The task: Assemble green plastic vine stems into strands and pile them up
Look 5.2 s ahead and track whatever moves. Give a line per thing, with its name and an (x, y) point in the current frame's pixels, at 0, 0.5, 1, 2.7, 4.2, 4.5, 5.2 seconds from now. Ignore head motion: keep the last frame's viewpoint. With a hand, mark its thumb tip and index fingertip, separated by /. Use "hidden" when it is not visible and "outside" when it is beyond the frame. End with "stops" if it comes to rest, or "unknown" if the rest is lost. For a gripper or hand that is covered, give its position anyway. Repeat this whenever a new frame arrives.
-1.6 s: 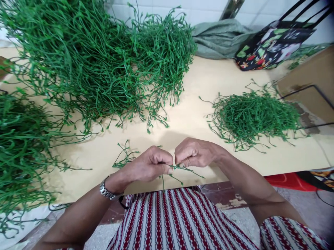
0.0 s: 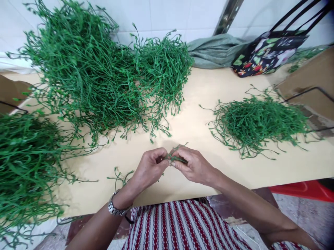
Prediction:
green plastic vine strand: (173, 157) (174, 161) (176, 165) (178, 157) (256, 103) hidden hidden
small bunch of green plastic sprigs: (122, 179) (122, 179) (122, 179) (122, 179) hidden hidden (151, 173)
left hand: (170, 160)/(167, 166) (175, 165)/(172, 167) (173, 169)/(167, 174) (171, 162)/(170, 170) unknown
right hand: (172, 163)/(172, 162) (174, 167)/(175, 167) (177, 169)/(177, 172) (172, 164)/(172, 166) (258, 99)/(255, 97) (259, 101)/(263, 90) (160, 151)/(159, 154)

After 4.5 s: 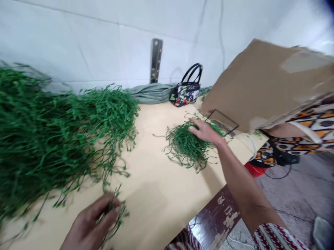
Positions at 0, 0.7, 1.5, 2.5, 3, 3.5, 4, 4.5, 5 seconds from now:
branched green plastic vine stem: hidden (128, 187) (130, 188) (111, 212) (111, 208) (109, 204) (101, 208) (108, 199) (109, 197)
right hand: (190, 127)/(191, 119) (115, 207)/(114, 210) (120, 194)/(123, 198) (125, 245)/(119, 237) (116, 213)/(115, 213) (119, 207)/(118, 207) (132, 188)/(133, 190) (117, 203)/(117, 205) (118, 205)/(119, 209)

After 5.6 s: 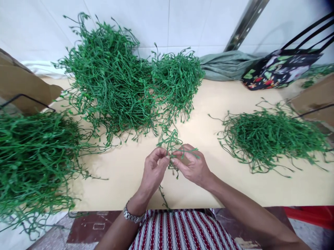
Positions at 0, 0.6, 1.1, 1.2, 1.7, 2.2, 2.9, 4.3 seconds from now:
branched green plastic vine stem: (172, 149) (171, 152) (173, 153) (173, 154) (175, 156) (175, 156) (180, 175) (172, 151)
left hand: (169, 157)/(168, 158) (172, 159)/(170, 157) (175, 165)/(172, 166) (175, 163)/(171, 164) (172, 162)/(172, 165) (176, 163)/(173, 169) (183, 186)/(181, 186) (173, 162)/(169, 159)
right hand: (173, 157)/(172, 157) (172, 161)/(173, 156) (176, 162)/(170, 159) (174, 165)/(169, 158) (177, 162)/(173, 165) (178, 163)/(172, 164) (194, 176)/(183, 187) (173, 165)/(171, 160)

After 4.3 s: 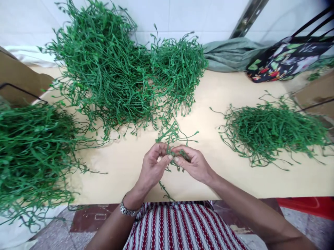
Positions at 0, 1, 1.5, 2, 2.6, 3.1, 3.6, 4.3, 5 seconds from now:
branched green plastic vine stem: (172, 146) (175, 153) (177, 156) (180, 162) (178, 163) (171, 149) (171, 145) (172, 144) (176, 150)
left hand: (173, 157)/(169, 153) (172, 163)/(166, 167) (179, 169)/(170, 171) (185, 180)/(169, 178) (179, 180)/(168, 179) (173, 162)/(173, 162) (178, 162)/(172, 157) (180, 160)/(173, 160) (180, 167)/(176, 173)
right hand: (173, 159)/(171, 154) (178, 164)/(175, 163) (180, 166)/(179, 171) (179, 178)/(190, 181) (179, 179)/(185, 182) (185, 160)/(183, 166) (178, 158)/(174, 157) (177, 163)/(176, 161) (180, 164)/(179, 164)

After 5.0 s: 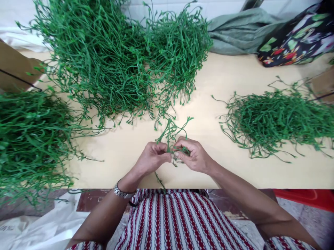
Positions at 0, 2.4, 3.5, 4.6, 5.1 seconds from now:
branched green plastic vine stem: (171, 139) (173, 145) (179, 151) (164, 139) (162, 139)
left hand: (174, 156)/(170, 161) (170, 162)/(167, 168) (175, 168)/(169, 171) (171, 157)/(170, 161) (173, 155)/(173, 158)
right hand: (174, 153)/(174, 153) (177, 160)/(174, 159) (184, 166)/(186, 171) (181, 160)/(179, 165) (175, 159)/(171, 160)

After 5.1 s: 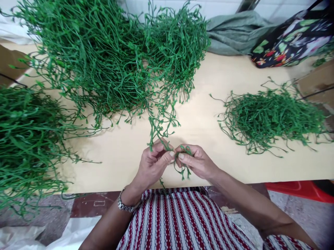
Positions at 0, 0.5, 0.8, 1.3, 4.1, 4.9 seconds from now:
branched green plastic vine stem: (164, 138) (172, 145) (166, 142) (165, 140) (180, 158) (154, 139)
left hand: (177, 154)/(177, 157) (176, 166)/(174, 170) (174, 162)/(172, 163) (175, 163)/(169, 166) (170, 179)/(168, 183) (175, 155)/(174, 152)
right hand: (178, 158)/(173, 159) (176, 174)/(172, 173) (175, 168)/(174, 168) (173, 167)/(174, 166) (173, 172)/(180, 176) (175, 145)/(176, 154)

